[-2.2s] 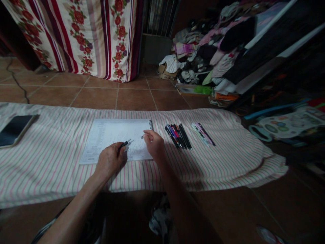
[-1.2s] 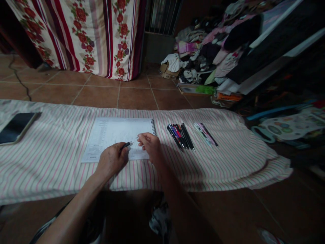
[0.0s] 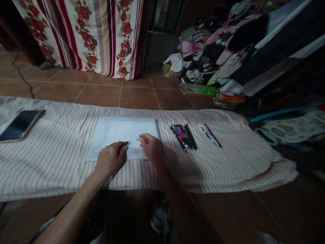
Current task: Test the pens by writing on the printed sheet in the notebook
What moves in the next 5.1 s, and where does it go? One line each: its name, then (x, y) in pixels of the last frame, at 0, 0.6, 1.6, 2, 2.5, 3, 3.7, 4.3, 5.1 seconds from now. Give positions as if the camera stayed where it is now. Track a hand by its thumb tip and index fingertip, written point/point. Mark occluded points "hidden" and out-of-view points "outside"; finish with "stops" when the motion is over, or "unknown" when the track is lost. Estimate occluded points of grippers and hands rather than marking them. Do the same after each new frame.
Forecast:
thin pen ink refill: hidden hidden (135, 143) (138, 141) (144, 134) (140, 134) stops
black rubber pen grip: (125, 144) (128, 144) (127, 146) (124, 146) (123, 146) (125, 145) (126, 145) (130, 144) (136, 140)
right hand: (141, 139)/(137, 138) (134, 140)/(132, 140) (140, 139)/(140, 141) (149, 135)/(148, 137) (156, 131)/(155, 133) (152, 132)/(151, 133) (153, 132)/(151, 131) (131, 147)/(129, 141) (137, 142)/(136, 139)

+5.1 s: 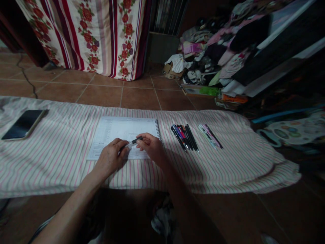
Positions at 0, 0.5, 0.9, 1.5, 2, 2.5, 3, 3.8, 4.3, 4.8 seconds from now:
black rubber pen grip: (137, 140) (138, 139) (139, 138) (145, 133) (158, 130) (157, 134) (155, 136) stops
right hand: (137, 141)/(136, 139) (136, 140)/(135, 138) (136, 139)/(139, 138) (145, 135)/(145, 129) (158, 129)/(163, 127) (155, 136)/(154, 133) (153, 136)/(154, 132) (137, 142)/(136, 135) (135, 141)/(133, 141) (137, 141)/(134, 142)

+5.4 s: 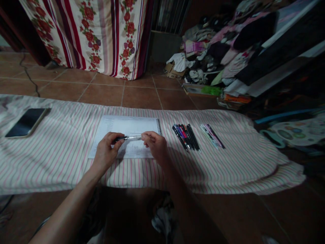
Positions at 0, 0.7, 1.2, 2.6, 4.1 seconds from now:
clear pen barrel with black clip: (128, 138) (126, 135) (119, 137) (115, 134) (117, 132)
left hand: (123, 140)/(124, 137) (117, 134)/(112, 129) (118, 136)/(114, 132) (123, 139)/(125, 135) (137, 133)/(140, 133)
right hand: (143, 136)/(141, 137) (139, 138)/(138, 136) (125, 147)/(125, 146) (149, 131)/(148, 130) (161, 133)/(158, 131)

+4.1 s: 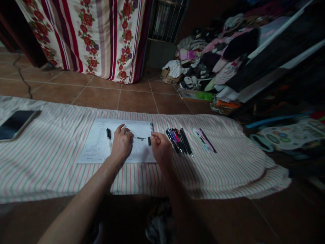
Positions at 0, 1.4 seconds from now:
left hand: (130, 136)/(133, 137) (123, 139)/(125, 139)
right hand: (154, 137)/(151, 134) (133, 140)/(131, 133)

